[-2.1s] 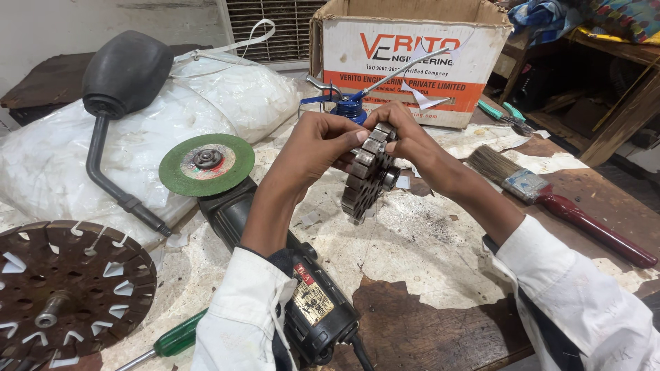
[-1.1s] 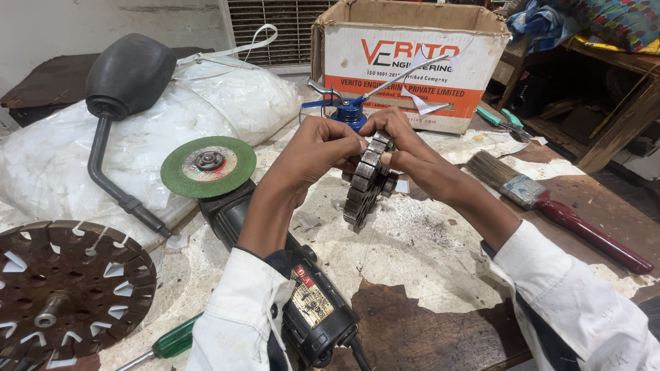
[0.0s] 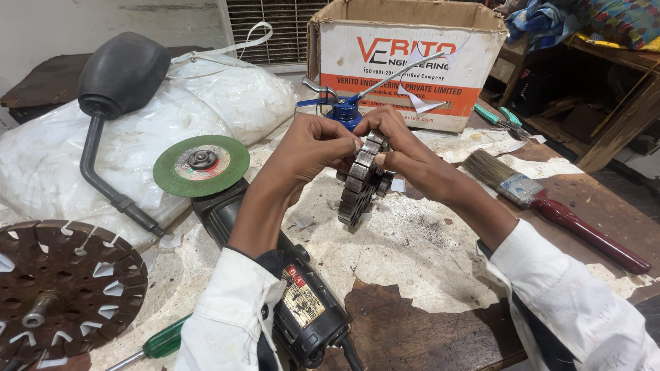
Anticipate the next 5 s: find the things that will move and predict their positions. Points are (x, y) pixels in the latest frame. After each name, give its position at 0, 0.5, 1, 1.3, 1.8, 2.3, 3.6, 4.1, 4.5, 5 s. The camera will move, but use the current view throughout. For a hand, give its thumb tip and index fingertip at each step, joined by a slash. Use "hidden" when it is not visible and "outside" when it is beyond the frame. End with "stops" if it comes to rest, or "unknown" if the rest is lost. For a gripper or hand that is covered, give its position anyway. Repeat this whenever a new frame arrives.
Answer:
round slotted metal stator with bearing: (363, 179) (365, 179) (367, 179) (370, 179) (374, 179) (374, 179) (369, 179) (368, 179) (374, 163) (411, 156)
left hand: (355, 145)/(356, 154) (359, 143)/(361, 151) (361, 142)/(361, 153) (363, 143)/(363, 153) (369, 147)/(369, 155) (368, 148)/(368, 157) (365, 146)/(362, 156) (364, 141)/(359, 154) (316, 98)/(334, 122) (321, 130)/(318, 137)
right hand: (377, 163)/(360, 136) (380, 153)/(361, 134) (382, 155)/(369, 138) (385, 154)/(369, 137) (397, 164)/(366, 135) (399, 162)/(367, 136) (394, 159)/(374, 137) (390, 164)/(369, 136) (375, 154)/(392, 130) (418, 147)/(421, 119)

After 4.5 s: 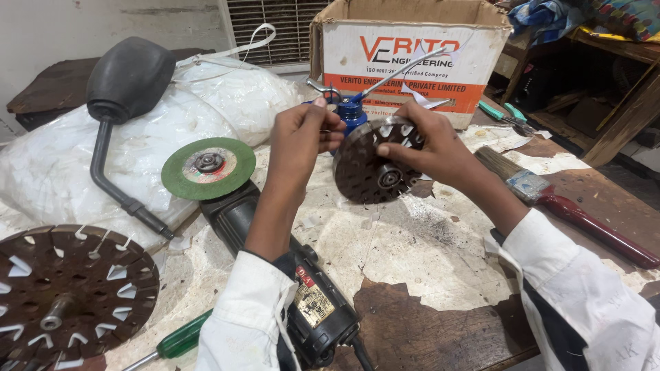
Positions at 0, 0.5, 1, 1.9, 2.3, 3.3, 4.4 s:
round slotted metal stator with bearing: (378, 162) (415, 154) (405, 155) (350, 178) (347, 168) stops
paintbrush with dark red handle: (553, 201) (553, 201) (553, 201) (553, 201) (553, 201) (534, 192) (546, 197)
left hand: (320, 99)/(338, 122) (325, 130)/(322, 137) (367, 141)/(345, 120) (320, 147)/(309, 152) (317, 142)/(301, 151) stops
right hand: (379, 153)/(396, 129) (423, 145)/(425, 117) (417, 138)/(403, 103) (456, 136)/(483, 135) (448, 169)/(454, 151) (443, 171)/(428, 142) (464, 157)/(464, 125)

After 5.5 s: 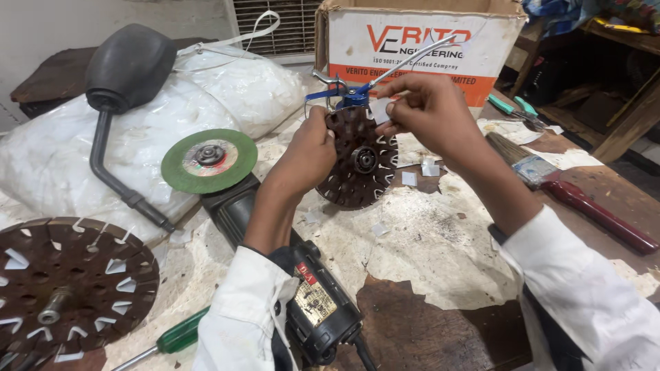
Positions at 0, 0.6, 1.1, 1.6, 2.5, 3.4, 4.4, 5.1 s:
small white insulation paper piece: (381, 109) (337, 109) (340, 109) (339, 108) (361, 120) (364, 118) (348, 123) (348, 121)
left hand: (331, 131)/(330, 119) (327, 106)/(322, 99) (329, 107)/(323, 102) (328, 114)/(328, 104) (342, 136)/(337, 124) (339, 135)/(324, 133) (344, 138)/(335, 127) (343, 137)/(334, 130)
right hand: (386, 105)/(375, 94) (343, 99)/(334, 96) (350, 123)/(338, 92) (355, 111)/(357, 101) (369, 117)/(369, 124) (371, 115)/(373, 121) (360, 122)/(363, 120) (360, 124)/(363, 116)

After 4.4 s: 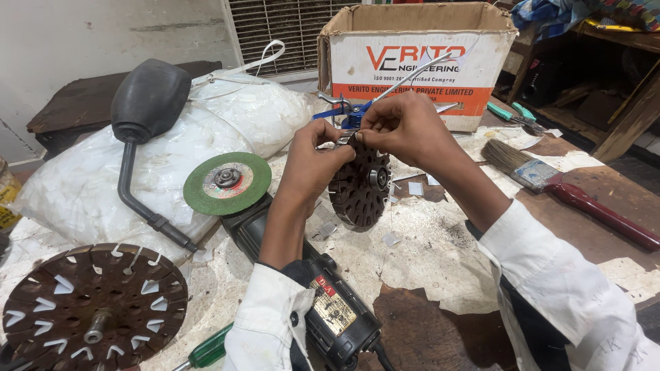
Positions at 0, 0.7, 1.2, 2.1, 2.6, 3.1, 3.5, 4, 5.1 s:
small white insulation paper piece: (353, 138) (354, 137) (355, 134) (358, 134) (359, 134) (348, 138) (368, 142) hidden (345, 142)
left hand: (350, 152)/(341, 142) (349, 151)/(340, 145) (349, 149)/(340, 145) (352, 149)/(343, 143) (352, 151)/(346, 141) (351, 150)/(344, 140) (356, 131)/(334, 121) (367, 142)/(354, 134) (328, 135)/(334, 140)
right hand: (365, 137)/(368, 135) (365, 138)/(367, 131) (368, 137)/(369, 129) (364, 138)/(371, 139) (365, 133)/(370, 137) (357, 132)/(367, 132) (358, 172)/(350, 129) (355, 172)/(349, 146) (356, 142)/(334, 135)

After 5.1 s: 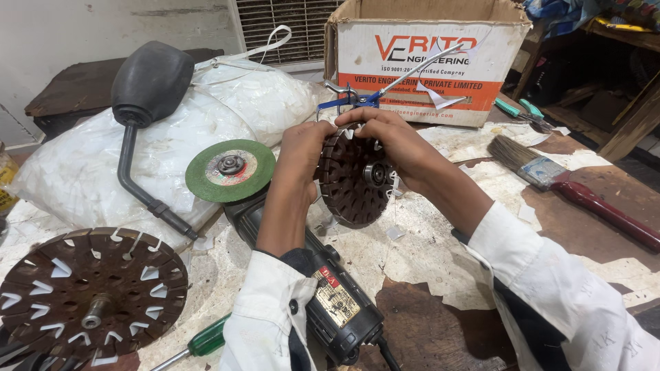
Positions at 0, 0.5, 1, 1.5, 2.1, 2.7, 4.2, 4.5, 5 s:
right hand: (361, 133)/(338, 126) (363, 129)/(349, 125) (365, 133)/(351, 127) (363, 132)/(348, 128) (365, 134)/(349, 127) (367, 134)/(355, 125) (361, 154)/(342, 127) (356, 147)/(344, 121) (362, 143)/(353, 120)

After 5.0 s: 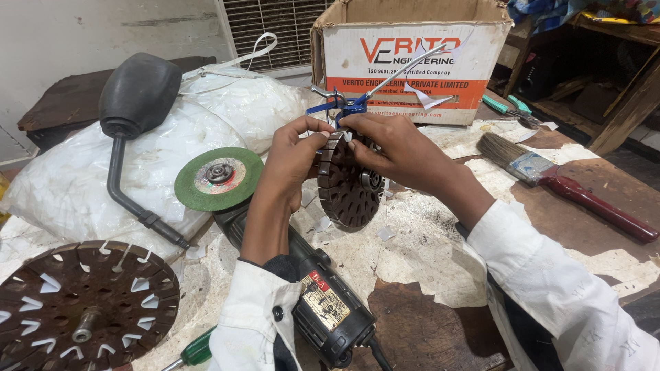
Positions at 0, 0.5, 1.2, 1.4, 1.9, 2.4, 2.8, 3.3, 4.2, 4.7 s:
round slotted metal stator with bearing: (352, 181) (353, 180) (350, 181) (352, 181) (355, 184) (354, 183) (343, 179) (347, 177) (349, 177) (364, 173)
small white insulation paper piece: (348, 136) (348, 136) (341, 138) (346, 140) (339, 139) (334, 138) (329, 137) hidden hidden hidden
left hand: (327, 136)/(332, 132) (328, 133)/(331, 133) (319, 135)/(324, 140) (324, 134)/(330, 138) (330, 139)/(335, 143) (331, 139)/(336, 144) (307, 126)/(319, 138) (335, 122)/(329, 133) (335, 140)/(325, 144) (345, 138)/(334, 137)
right hand: (351, 146)/(342, 123) (352, 145)/(339, 122) (350, 136)/(328, 129) (350, 135)/(334, 129) (356, 140)/(341, 128) (354, 139)/(341, 127) (333, 153)/(327, 126) (340, 153)/(337, 122) (347, 174)/(334, 124) outside

